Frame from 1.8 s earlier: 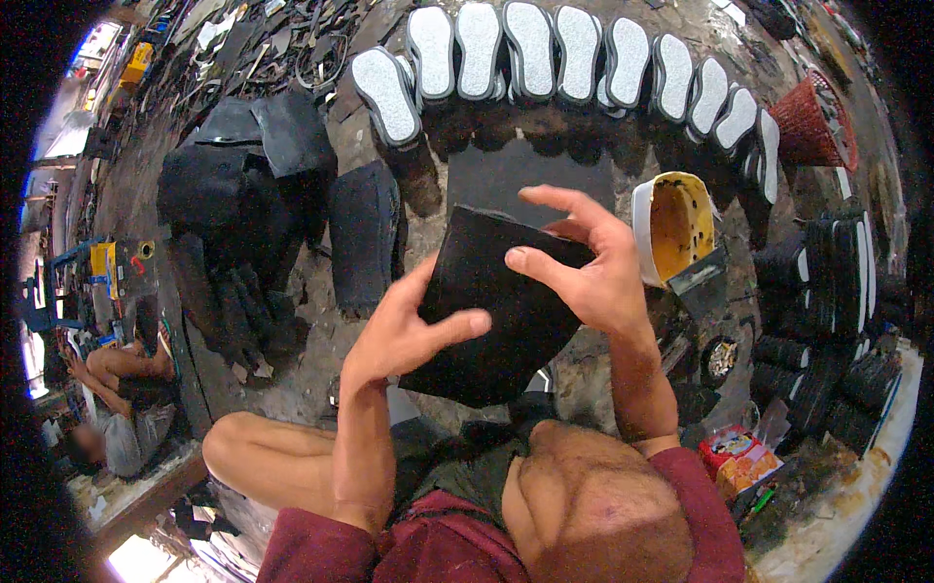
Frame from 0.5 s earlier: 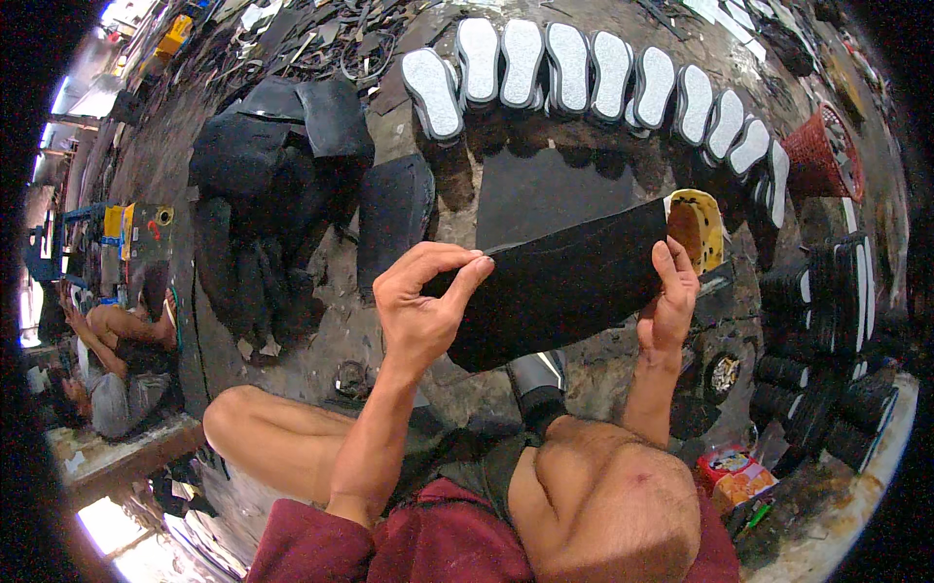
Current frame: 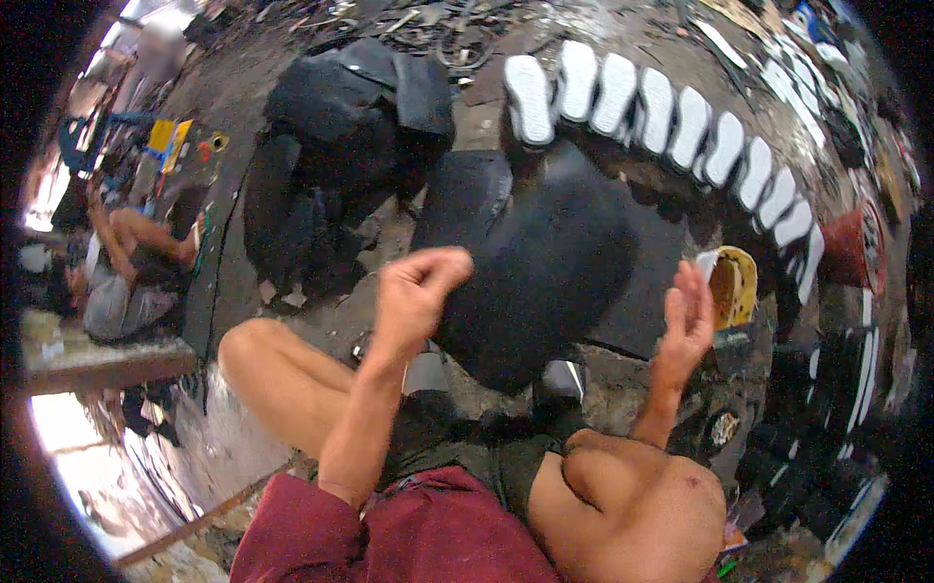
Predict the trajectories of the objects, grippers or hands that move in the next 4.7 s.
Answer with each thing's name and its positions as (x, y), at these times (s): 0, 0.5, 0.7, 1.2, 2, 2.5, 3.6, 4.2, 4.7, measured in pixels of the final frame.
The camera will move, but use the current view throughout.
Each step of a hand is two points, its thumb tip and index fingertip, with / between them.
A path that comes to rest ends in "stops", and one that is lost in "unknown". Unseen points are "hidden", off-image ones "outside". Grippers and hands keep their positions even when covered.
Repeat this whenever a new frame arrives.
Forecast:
stack of black rubber sheets: hidden hidden (356, 416) (371, 408) (253, 318) (496, 267) (603, 278) (602, 261) (605, 258)
left hand: (460, 260)/(461, 255) (199, 322)/(188, 313) (305, 403)/(299, 406) (361, 432)/(370, 447) (277, 336)/(263, 326) (423, 261)/(474, 233) (559, 291)/(546, 235) (593, 291)/(566, 311) (591, 285)/(589, 306)
right hand: (680, 290)/(693, 269) (680, 292)/(683, 270) (681, 290)/(683, 268) (665, 295)/(668, 275) (603, 299)/(601, 288) (606, 279)/(545, 272) (628, 302)/(659, 259) (751, 325)/(770, 331) (733, 353)/(739, 360)

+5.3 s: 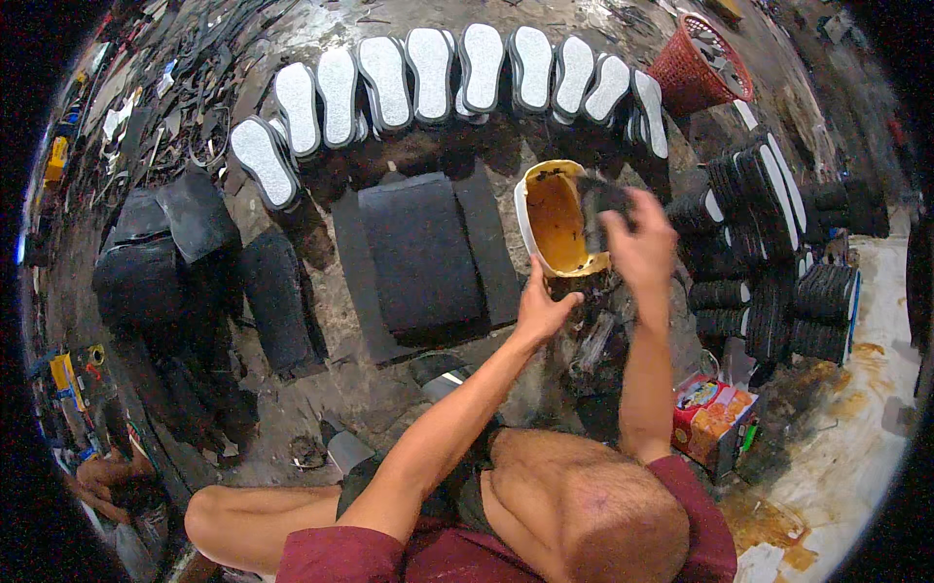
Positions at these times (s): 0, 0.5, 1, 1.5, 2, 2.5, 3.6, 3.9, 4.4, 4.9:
flat black glue scraper: (603, 211) (641, 254) (673, 171) (418, 218) (359, 247) (397, 344) (454, 223) (416, 204) (453, 314) (465, 326)
black rubber sheet: (420, 251) (420, 251) (420, 251) (420, 251) (420, 251) (420, 251) (420, 251) (420, 251) (420, 257) (302, 294)
left hand: (578, 300)/(533, 258) (437, 324)/(442, 300) (434, 316)/(436, 290) (435, 320)/(437, 296) (445, 329)/(444, 299) (504, 365)/(504, 347) (450, 327)/(454, 304) (449, 324)/(448, 303) (393, 317)/(379, 313) (311, 347)/(286, 354)
right hand: (617, 216)/(632, 197) (651, 250)/(658, 223) (681, 185)/(697, 148) (424, 206)/(431, 177) (386, 251)/(360, 255) (411, 346)/(385, 338) (470, 239)/(451, 217) (432, 205)/(407, 198) (464, 330)/(437, 327) (498, 332)/(449, 324)

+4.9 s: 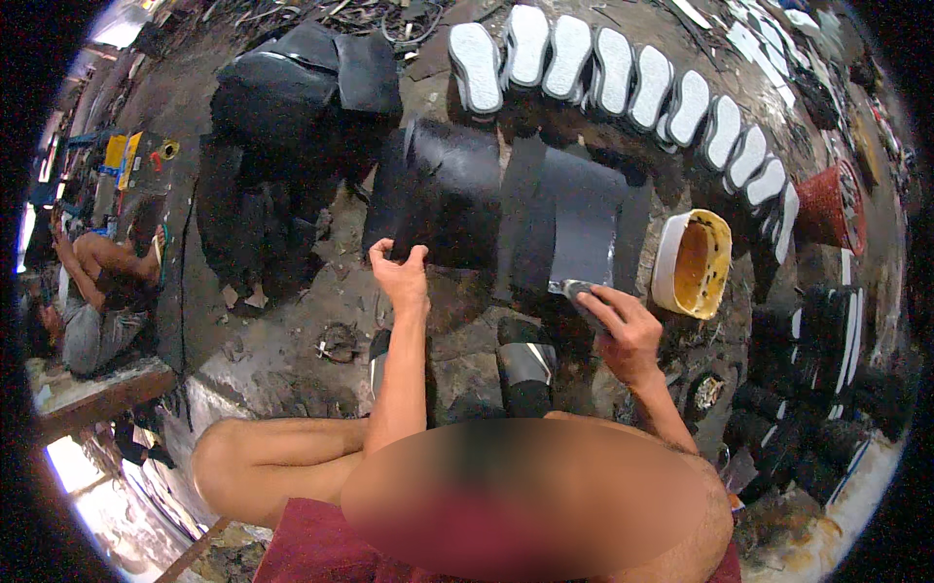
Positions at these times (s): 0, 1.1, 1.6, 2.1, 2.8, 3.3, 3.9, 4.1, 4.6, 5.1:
flat black glue scraper: (587, 303) (571, 184) (577, 190) (556, 234) (668, 241) (715, 243) (716, 256) (710, 247) (694, 237) (639, 164)
black rubber sheet: (582, 222) (582, 222) (582, 222) (582, 222) (582, 222) (576, 228) (574, 195) (529, 123) (437, 185) (437, 204)
left hand: (425, 246)/(395, 239) (554, 303)/(569, 286) (550, 309)/(564, 289) (541, 301)/(557, 280) (542, 293)/(552, 266) (550, 297)/(569, 276) (545, 171)/(540, 165) (489, 100)/(489, 88) (415, 242)/(425, 231) (553, 292)/(569, 267)
right hand: (614, 322)/(587, 290) (590, 184)/(572, 175) (572, 205)/(559, 184) (579, 236)/(554, 221) (662, 258)/(676, 229) (708, 247)/(719, 238) (712, 260)/(722, 254) (709, 250)/(719, 244) (689, 238)/(702, 227) (638, 173)/(647, 159)

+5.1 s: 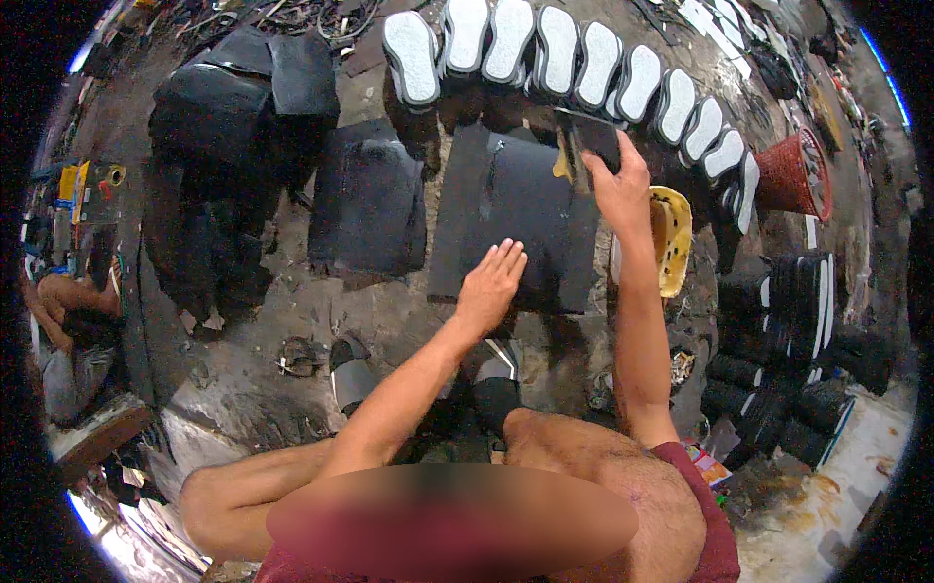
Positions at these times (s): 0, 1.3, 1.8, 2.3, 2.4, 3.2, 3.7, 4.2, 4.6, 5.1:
flat black glue scraper: (588, 144) (479, 272) (536, 194) (557, 242) (560, 214) (550, 280) (666, 237) (574, 168) (477, 162) (485, 211)
black rubber sheet: (522, 213) (522, 213) (522, 213) (522, 213) (522, 213) (522, 215) (410, 198) (380, 209) stops
left hand: (508, 282)/(522, 256) (535, 367)/(541, 350) (525, 300)/(539, 279) (516, 298)/(537, 276) (514, 297)/(536, 271) (469, 271)/(461, 260) (392, 254)/(360, 242) (500, 294)/(520, 266) (503, 300)/(515, 279) (505, 294)/(522, 269)
right hand: (588, 154)/(596, 138) (497, 281)/(472, 267) (562, 180)/(538, 166) (575, 236)/(562, 217) (575, 215)/(568, 191) (557, 293)/(555, 265) (670, 244)/(677, 238) (574, 173)/(581, 165) (491, 175)/(471, 163) (509, 208)/(487, 197)

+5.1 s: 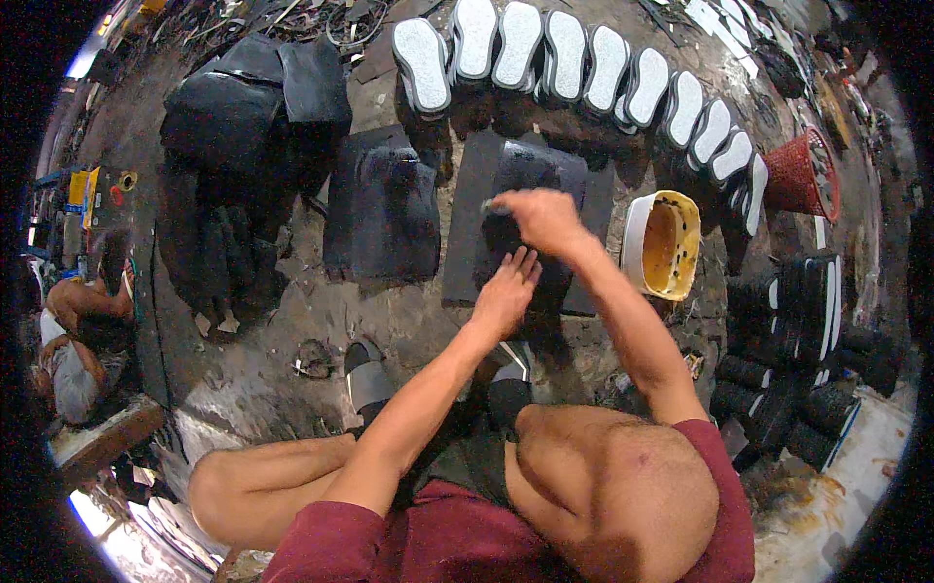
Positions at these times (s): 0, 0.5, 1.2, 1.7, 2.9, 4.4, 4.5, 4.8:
flat black glue scraper: (498, 216) (541, 193) (560, 287) (536, 233) (653, 240) (697, 221) (699, 218) (691, 214)
black rubber sheet: (531, 223) (531, 223) (531, 223) (531, 223) (534, 219) (537, 153) (541, 150) (438, 112)
left hand: (518, 297)/(534, 273) (541, 302)/(550, 286) (516, 298)/(536, 278) (489, 281)/(501, 260) (513, 280)/(530, 256) (508, 158)/(512, 149) (502, 142)/(506, 130) (421, 38)/(421, 26)
right hand: (520, 213)/(499, 202) (555, 208)/(541, 184) (579, 283)/(569, 259) (554, 239)/(536, 224) (649, 245)/(661, 233) (685, 224)/(702, 210) (689, 225)/(704, 212) (691, 216)/(699, 209)

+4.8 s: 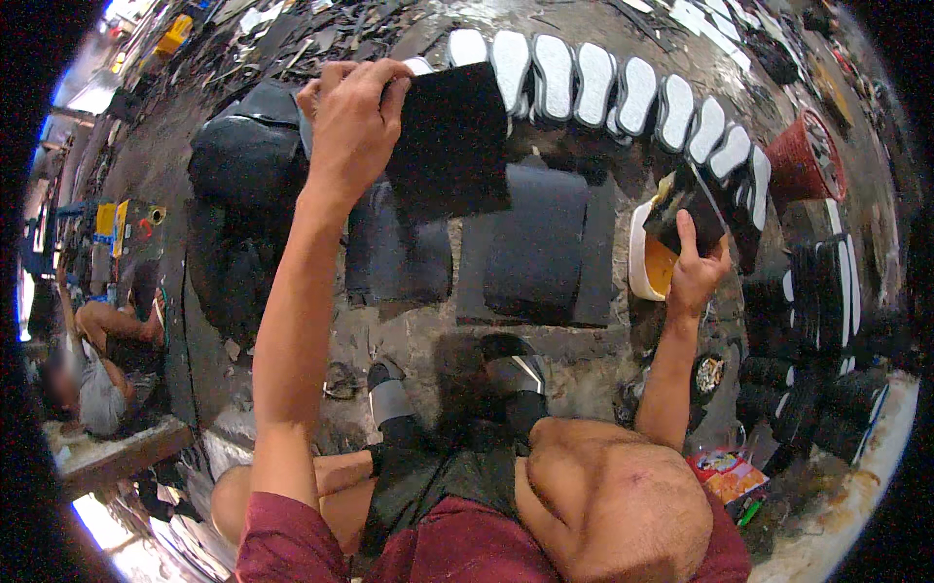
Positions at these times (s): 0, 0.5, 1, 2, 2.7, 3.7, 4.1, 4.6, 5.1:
flat black glue scraper: (684, 211) (709, 227) (671, 237) (593, 164) (466, 277) (535, 198) (573, 203) (567, 178) (535, 294)
black rubber sheet: (435, 143) (406, 237) stops
left hand: (406, 79)/(406, 68) (388, 299)/(390, 287) (516, 307)/(530, 277) (526, 305)/(538, 285) (534, 320)/(541, 299) (543, 319)/(554, 294) (540, 314)/(553, 294) (535, 310)/(547, 284) (492, 282)/(487, 275)
right hand: (684, 213)/(692, 206) (711, 229)/(721, 221) (667, 248)/(679, 232) (601, 157)/(612, 135) (489, 260)/(461, 260) (555, 204)/(529, 196) (599, 207)/(580, 193) (574, 188)/(563, 165) (556, 306)/(531, 292)

